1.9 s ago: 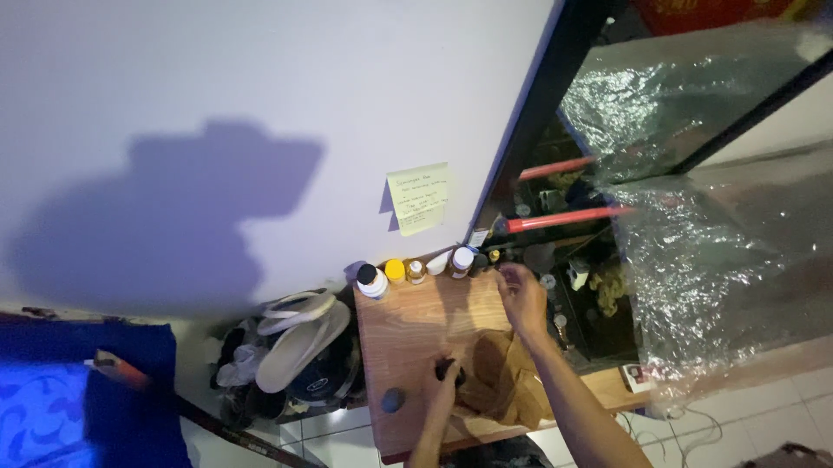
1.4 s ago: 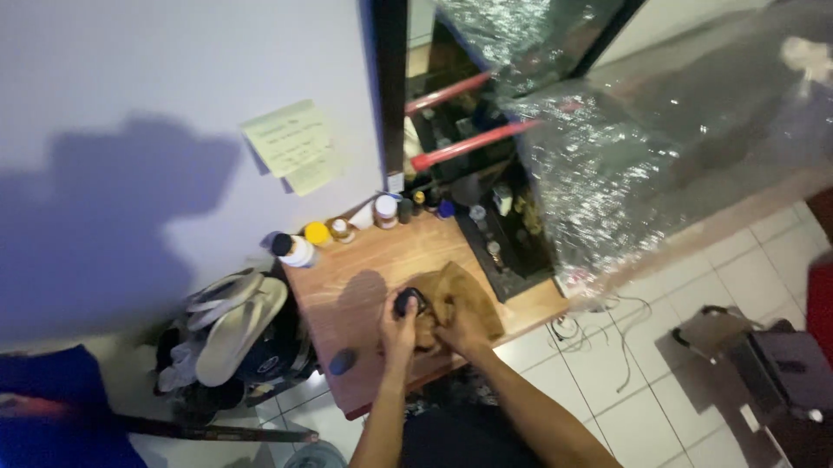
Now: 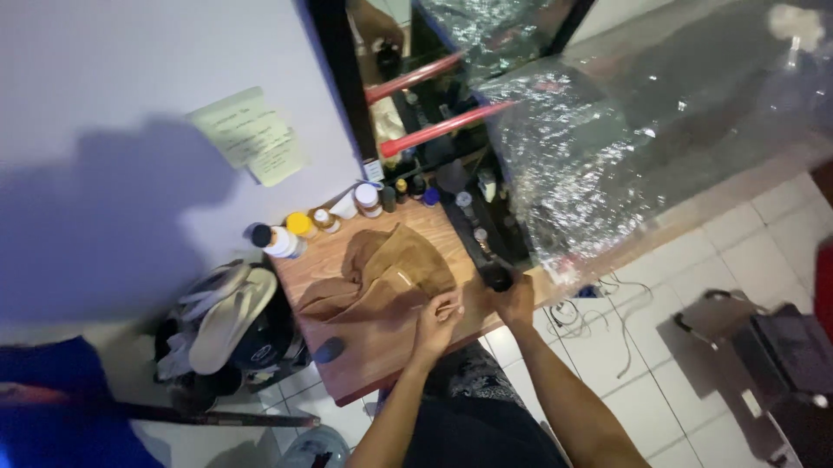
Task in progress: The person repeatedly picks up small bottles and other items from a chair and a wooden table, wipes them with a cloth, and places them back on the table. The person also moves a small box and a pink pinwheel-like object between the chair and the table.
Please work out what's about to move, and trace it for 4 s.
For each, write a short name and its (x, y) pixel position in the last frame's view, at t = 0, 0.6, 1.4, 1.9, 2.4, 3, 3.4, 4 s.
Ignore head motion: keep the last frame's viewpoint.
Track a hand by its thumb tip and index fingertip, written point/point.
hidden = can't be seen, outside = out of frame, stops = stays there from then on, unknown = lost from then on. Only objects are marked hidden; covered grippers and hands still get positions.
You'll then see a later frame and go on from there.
brown cloth: (381, 276) (381, 276) (494, 310) (504, 321) stops
green glass perfume bottle with black cap: hidden hidden (406, 456) (406, 456) (406, 456) (412, 450) (409, 446) outside
small dark blue rectangular bottle: hidden hidden outside outside outside outside (425, 464) outside
left hand: (463, 310)/(458, 296) (418, 317)/(412, 306) (476, 342)/(458, 325) outside outside outside outside/(428, 464) outside
right hand: (490, 288)/(506, 270) (493, 300)/(514, 277) (484, 373)/(491, 313) (491, 463)/(473, 440) outside (426, 440)/(420, 444) (421, 443)/(415, 446) outside

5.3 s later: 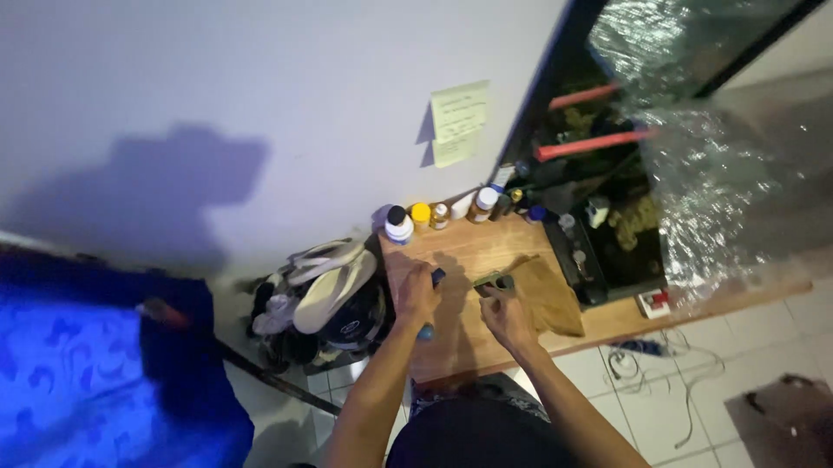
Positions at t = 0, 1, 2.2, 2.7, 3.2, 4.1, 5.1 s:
brown cloth: (544, 296) (544, 296) (545, 343) (568, 318) (574, 321) (576, 336) (574, 342)
green glass perfume bottle with black cap: (493, 282) (499, 300) (527, 307) (538, 313) (544, 312) (561, 346) (550, 340)
left hand: (437, 286)/(431, 268) (503, 323)/(495, 288) (544, 329)/(523, 306) (551, 332)/(530, 306) (557, 332)/(539, 305) (562, 356)/(552, 326) (554, 346)/(547, 318)
right hand: (482, 302)/(486, 289) (500, 328)/(493, 309) (554, 318)/(559, 314) (574, 309)/(569, 310) (586, 306)/(578, 298) (584, 318)/(579, 315) (580, 297)/(570, 291)

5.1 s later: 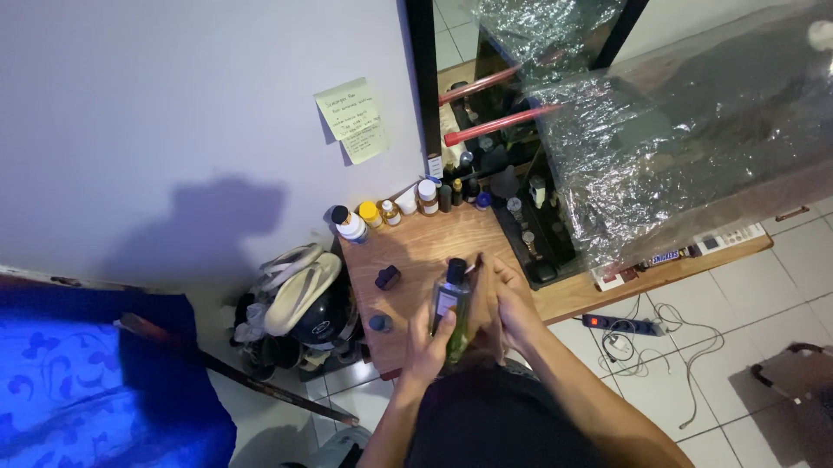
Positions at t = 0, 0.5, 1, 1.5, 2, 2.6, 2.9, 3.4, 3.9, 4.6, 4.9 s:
brown cloth: (483, 312) (463, 307) (482, 314) (475, 318) (493, 280) (463, 290) (456, 286) (455, 293) (453, 300) (471, 285) (458, 315)
green glass perfume bottle with black cap: (452, 309) (458, 316) (452, 311) (446, 297) (451, 301) (429, 274) (405, 269) (389, 276) (416, 268) (418, 280) (405, 280)
left hand: (452, 313)/(451, 291) (454, 315)/(436, 277) (449, 311)/(423, 276) (456, 311)/(420, 276) (455, 306)/(439, 286) (432, 286)/(426, 268) (402, 284)/(412, 263) (372, 284)/(386, 260) (402, 283)/(434, 267) (396, 277)/(426, 244) (390, 264)/(393, 253)
right hand: (483, 270)/(474, 266) (482, 257)/(464, 257) (472, 281)/(457, 275) (476, 300)/(464, 297) (520, 256)/(507, 253) (459, 317)/(439, 293) (457, 323)/(432, 303) (455, 331)/(432, 297) (430, 338)/(409, 309) (435, 321)/(437, 272) (460, 287)/(454, 285)

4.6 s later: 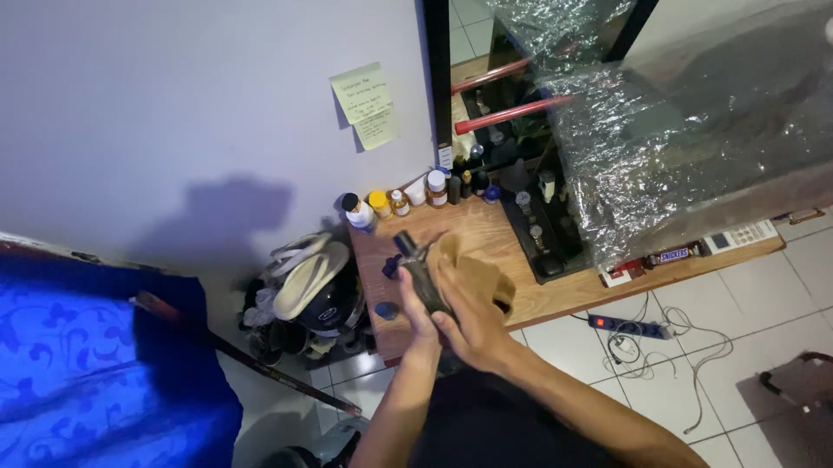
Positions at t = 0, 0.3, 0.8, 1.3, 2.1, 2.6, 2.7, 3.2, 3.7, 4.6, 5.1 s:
brown cloth: (474, 283) (460, 312) (446, 305) (446, 305) (446, 305) (446, 305) (446, 305) (446, 305) (433, 295) (415, 262) (437, 251)
green glass perfume bottle with black cap: (419, 272) (407, 272) (399, 253) (391, 244) (455, 194) (454, 186) (454, 185) (444, 176) stops
blue roll-on deodorant: (385, 311) (385, 311) (385, 311) (385, 311) (385, 311) (385, 311) (385, 311) (385, 311) (366, 303) (440, 308) (421, 265)
left hand: (399, 269)/(431, 239) (394, 257)/(397, 246) (430, 267)/(410, 239) (418, 269)/(398, 230) (365, 252)/(347, 232) (347, 281)/(336, 266) (345, 283)/(335, 268) (354, 331)/(343, 308) (375, 305)/(356, 287) (427, 278)/(438, 269) (408, 260)/(415, 243)
right hand: (435, 315)/(439, 267) (463, 283)/(457, 281) (417, 238)/(410, 223) (407, 268)/(417, 262) (470, 207)/(470, 195) (465, 200)/(466, 183) (467, 199)/(466, 179) (473, 262)/(492, 257) (469, 287)/(474, 287) (429, 249)/(433, 249) (456, 233)/(437, 243)

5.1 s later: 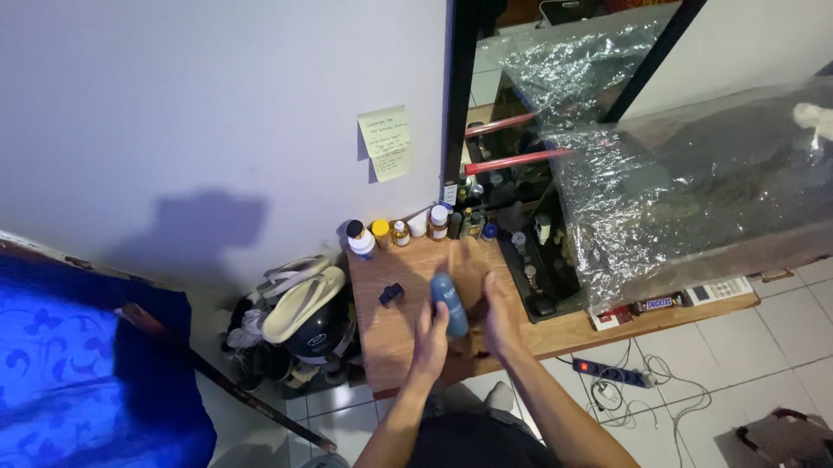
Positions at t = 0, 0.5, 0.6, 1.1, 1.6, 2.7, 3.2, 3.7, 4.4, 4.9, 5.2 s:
brown cloth: (471, 294) (465, 313) (470, 310) (475, 324) (475, 311) (478, 312) (479, 313) (472, 320) (436, 268) (428, 297) (427, 309)
small dark blue rectangular bottle: (391, 294) (391, 294) (391, 294) (391, 294) (391, 294) (391, 294) (391, 294) (391, 294) (440, 298) (427, 308) (426, 299)
blue roll-on deodorant: (449, 304) (445, 268) (439, 263) (437, 236) (445, 225) (443, 222) (445, 223) (452, 228) stops
left hand: (441, 302)/(444, 282) (462, 279)/(438, 256) (455, 273)/(433, 252) (446, 246)/(433, 234) (448, 238)/(440, 223) (450, 230)/(437, 219) (449, 235)/(432, 226) (404, 303)/(379, 283) (455, 299)/(448, 282) (444, 303)/(438, 285) (453, 322)/(439, 302)
right hand: (489, 276)/(470, 285) (495, 290)/(473, 288) (508, 289)/(486, 290) (534, 299)/(518, 301) (524, 290)/(509, 295) (523, 297)/(508, 301) (525, 293)/(508, 296) (528, 286)/(509, 288) (456, 282)/(452, 266) (455, 305)/(445, 286) (443, 298)/(444, 293)

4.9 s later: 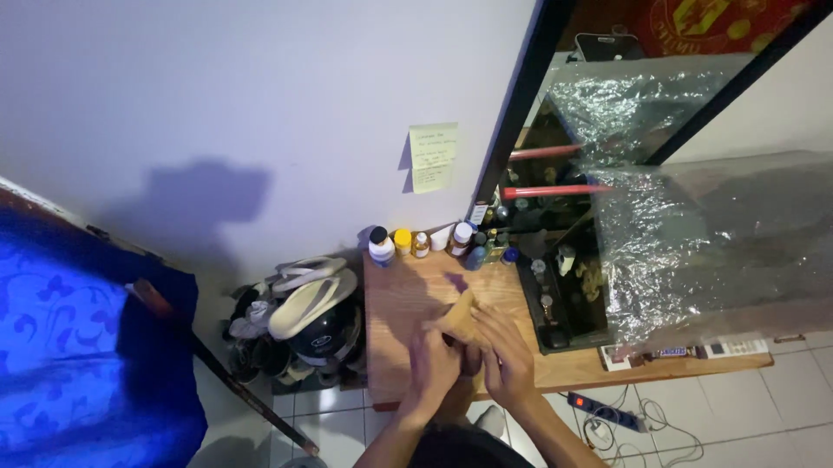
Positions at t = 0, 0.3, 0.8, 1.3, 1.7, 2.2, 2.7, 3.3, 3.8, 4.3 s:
brown cloth: (458, 331) (447, 339) (468, 347) (488, 342) (480, 332) (479, 330) (479, 330) (487, 334) (468, 354) (540, 424)
small dark blue rectangular bottle: (450, 339) (450, 329) (450, 313) (433, 295) (435, 264) (441, 257) (441, 255) (450, 266) stops
left hand: (464, 334)/(460, 314) (472, 355)/(460, 332) (461, 325)/(450, 310) (437, 302)/(424, 290) (436, 272)/(428, 259) (437, 266)/(436, 251) (438, 265)/(432, 249) (456, 325)/(445, 308) (466, 367)/(447, 326) (533, 423)/(526, 393)
right hand: (480, 340)/(473, 319) (463, 328)/(464, 322) (489, 316)/(473, 321) (558, 305)/(538, 302) (519, 336)/(528, 322) (523, 356)/(529, 343) (517, 345)/(529, 330) (503, 323)/(504, 316) (502, 389)/(491, 387) (570, 461)/(572, 412)

